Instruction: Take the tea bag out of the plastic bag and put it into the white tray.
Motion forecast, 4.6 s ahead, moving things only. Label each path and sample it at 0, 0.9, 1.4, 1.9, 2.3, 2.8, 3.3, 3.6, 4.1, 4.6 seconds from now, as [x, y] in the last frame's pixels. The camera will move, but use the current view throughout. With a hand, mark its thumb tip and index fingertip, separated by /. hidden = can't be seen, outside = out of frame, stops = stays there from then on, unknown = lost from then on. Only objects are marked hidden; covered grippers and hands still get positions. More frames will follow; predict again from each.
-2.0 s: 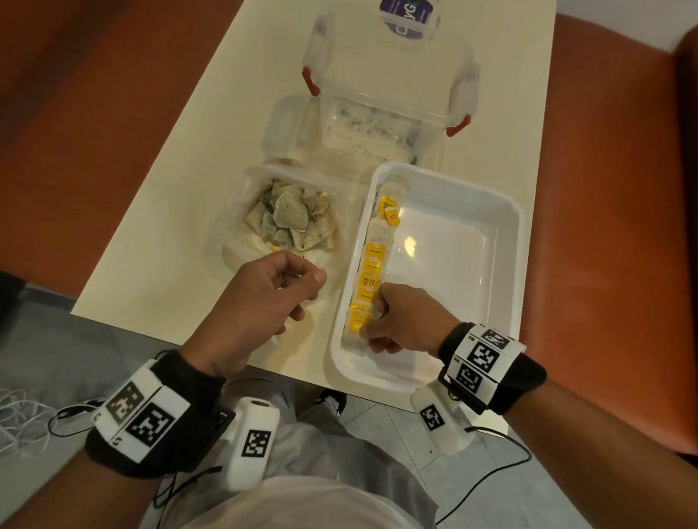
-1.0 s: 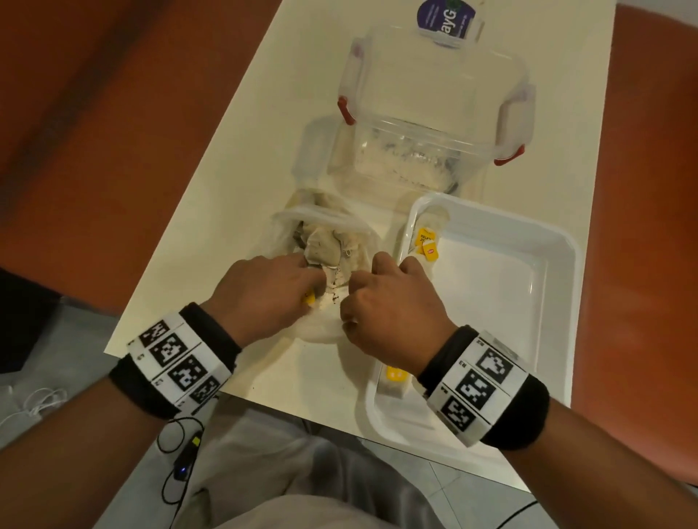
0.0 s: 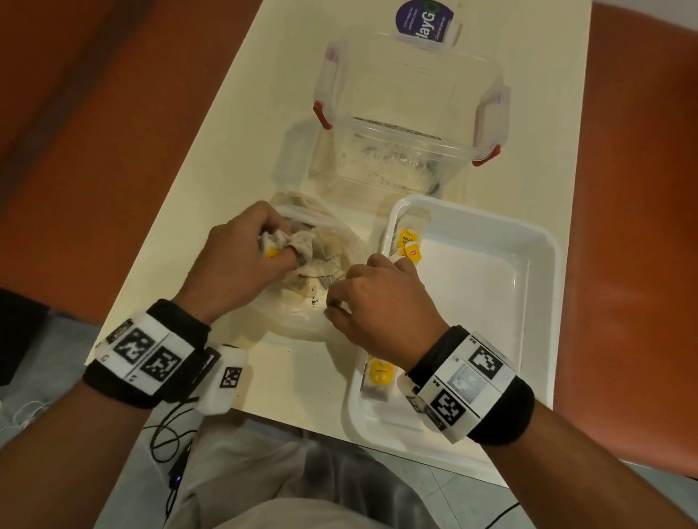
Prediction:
tea bag with yellow tag: hidden [341, 251] [351, 258] [391, 315] [381, 408] [377, 392] stops
plain tea bag: hidden hidden hidden hidden hidden hidden [338, 329] [360, 325] [405, 301] [428, 285]
plain tea bag: hidden [295, 262] [299, 254] [326, 299] [292, 299] [290, 300] [302, 296] [332, 311] [351, 279] [372, 276]
tea bag with yellow tag: [273, 247] [261, 301] [301, 295] hidden hidden hidden [300, 341] [320, 342] [344, 320] hidden
left hand: [300, 254]/[286, 238] [294, 287]/[337, 241] [348, 254]/[348, 251] [373, 327]/[367, 313] [337, 308]/[329, 305] [335, 306]/[327, 306] [330, 289]/[357, 304] [343, 280]/[382, 299] [366, 273]/[396, 277] [412, 285]/[404, 290]
right hand: [328, 298]/[332, 303] [361, 238]/[362, 242] [369, 242]/[369, 244] [400, 312]/[404, 311] [381, 407]/[383, 396] [379, 381]/[391, 372] [387, 385]/[404, 379] [390, 323]/[408, 325] [414, 301]/[419, 301] [433, 290]/[430, 275]

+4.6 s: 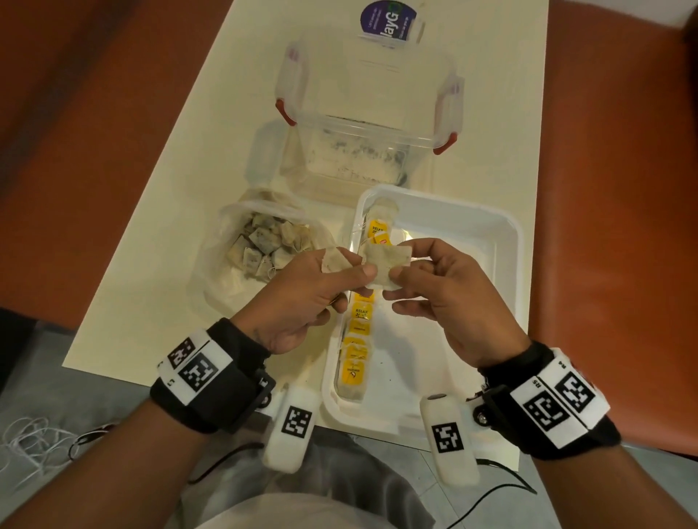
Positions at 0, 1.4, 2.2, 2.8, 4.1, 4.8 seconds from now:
plain tea bag: [386, 265] [408, 222] [410, 215] [410, 215] [410, 215] hidden
plain tea bag: [335, 261] [332, 280] [344, 256] [381, 249] [406, 233] [405, 226]
tea bag with yellow tag: hidden hidden [329, 282] [364, 288] [333, 277] [346, 264]
left hand: [374, 267]/[366, 273] [365, 279]/[363, 290] [312, 196]/[378, 251] [345, 201]/[415, 244] [342, 288]/[353, 256] [346, 270]/[344, 247]
right hand: [395, 272]/[392, 257] [407, 223]/[423, 222] [372, 246]/[384, 237] [382, 245]/[381, 255] [408, 232]/[410, 231] [402, 234]/[421, 230]

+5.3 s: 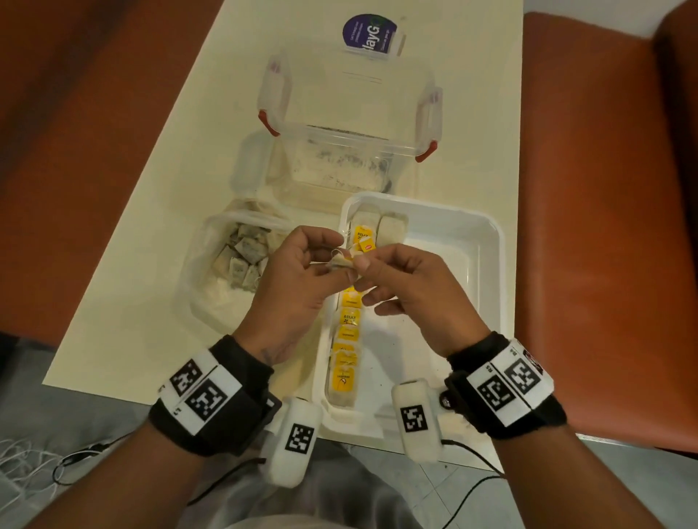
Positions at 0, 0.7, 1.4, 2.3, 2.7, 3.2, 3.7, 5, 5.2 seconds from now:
tea bag with yellow tag: [344, 260] [367, 266] [386, 254] [388, 245] [387, 239] stops
left hand: [361, 271]/[343, 241] [371, 275]/[349, 227] [367, 273]/[348, 239] [287, 283]/[287, 279] [280, 275]/[280, 272] [260, 272]/[267, 254] [299, 271]/[294, 245] [288, 280]/[296, 261] [271, 263]/[276, 259]
right hand: [360, 257]/[359, 268] [369, 277]/[377, 274] [394, 251]/[399, 249] [395, 239]/[407, 235] [381, 261]/[398, 259] [373, 249]/[389, 251] [304, 266]/[305, 255] [318, 260]/[309, 258] [318, 259]/[308, 257]

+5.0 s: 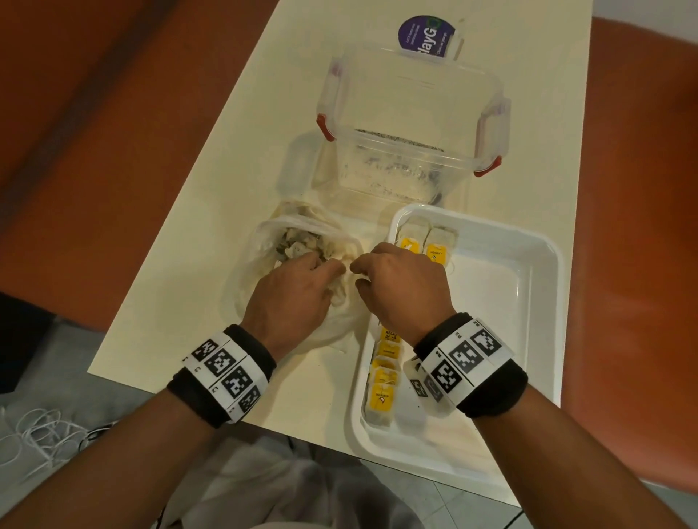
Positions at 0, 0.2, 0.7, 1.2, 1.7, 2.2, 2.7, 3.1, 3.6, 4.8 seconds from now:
tea bag with yellow tag: hidden [297, 272] [286, 240] [361, 241] [515, 269] [515, 300] [479, 286] [437, 287] [439, 277] [470, 309]
plain tea bag: hidden hidden [294, 262] [335, 267] [375, 266] [373, 280] [371, 293] [370, 302] [383, 296] [446, 272]
tea bag with yellow tag: hidden hidden [277, 273] [314, 276] hidden hidden hidden hidden [353, 320] [381, 303]
left hand: [330, 289]/[339, 270] [316, 271]/[322, 268] [287, 256]/[304, 226] [339, 232]/[363, 226] [397, 225]/[409, 229] [482, 273]/[467, 283] [456, 294]/[440, 276] [377, 300]/[387, 270] [388, 284]/[393, 265] [410, 289]/[440, 261]
right hand: [364, 272]/[354, 269] [365, 271]/[353, 267] [346, 270]/[348, 262] [370, 238]/[372, 241] [495, 260]/[492, 247] [506, 281]/[502, 277] [471, 270]/[477, 273] [430, 274]/[440, 281] [436, 265]/[448, 266] [461, 265]/[466, 263]

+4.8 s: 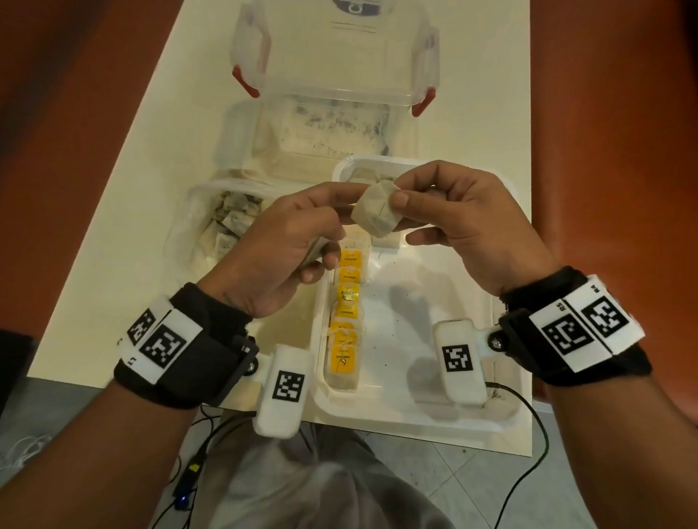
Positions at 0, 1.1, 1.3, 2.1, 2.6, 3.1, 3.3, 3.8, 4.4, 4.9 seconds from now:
plain tea bag: [377, 208] [384, 253] [382, 243] hidden hidden [382, 225] stops
tea bag with yellow tag: [315, 252] [293, 258] [297, 266] [360, 261] [377, 225] [384, 263] [382, 261] [383, 246] [384, 248] [382, 243]
left hand: [343, 232]/[374, 201] [316, 278]/[319, 223] [305, 280]/[315, 227] [361, 244]/[354, 196] [386, 244]/[388, 242] [383, 284]/[374, 297] [387, 285]/[365, 301] [333, 272]/[324, 275] [272, 247]/[270, 247] [261, 255]/[257, 222]
right hand: [393, 199]/[397, 195] [392, 246]/[395, 241] [391, 237]/[394, 230] [367, 241]/[368, 239] [394, 208]/[392, 208] [387, 249]/[395, 238] [387, 250]/[400, 239] [391, 235]/[392, 235] [395, 234]/[401, 234] [361, 244]/[385, 245]

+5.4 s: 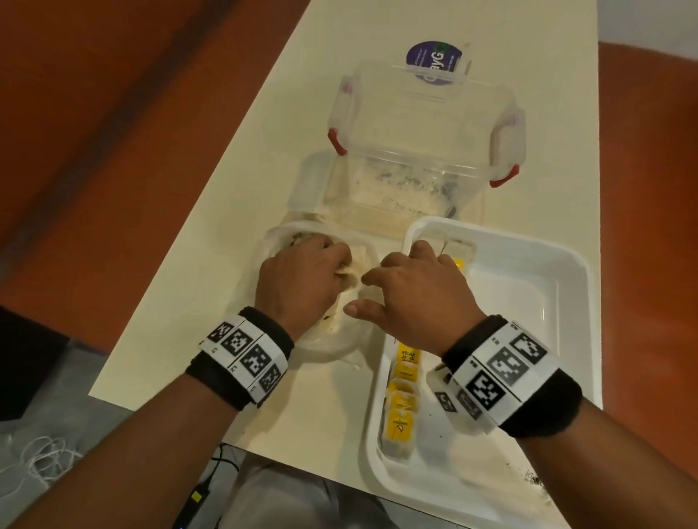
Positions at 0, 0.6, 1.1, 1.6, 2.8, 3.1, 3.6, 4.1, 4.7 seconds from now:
tea bag with yellow tag: hidden [318, 250] [364, 279] [421, 285] [452, 358] [444, 332] [445, 322] [451, 321] [460, 320]
tea bag with yellow tag: hidden [296, 253] [351, 297] [377, 306] [388, 325] [378, 334] [393, 324] [439, 331] [459, 353]
left hand: [351, 269]/[347, 259] [309, 252]/[314, 238] [356, 262]/[367, 257] [405, 293]/[411, 284] [421, 331]/[428, 311] [396, 343]/[401, 311] [401, 336]/[416, 331] [458, 346]/[446, 303] [459, 368]/[444, 358]
right hand: [344, 306]/[365, 286] [347, 297]/[363, 273] [377, 265]/[376, 269] [434, 280]/[436, 290] [460, 358]/[462, 351] [453, 334]/[458, 326] [450, 314]/[469, 302] [452, 325]/[448, 327] [467, 337]/[467, 337]

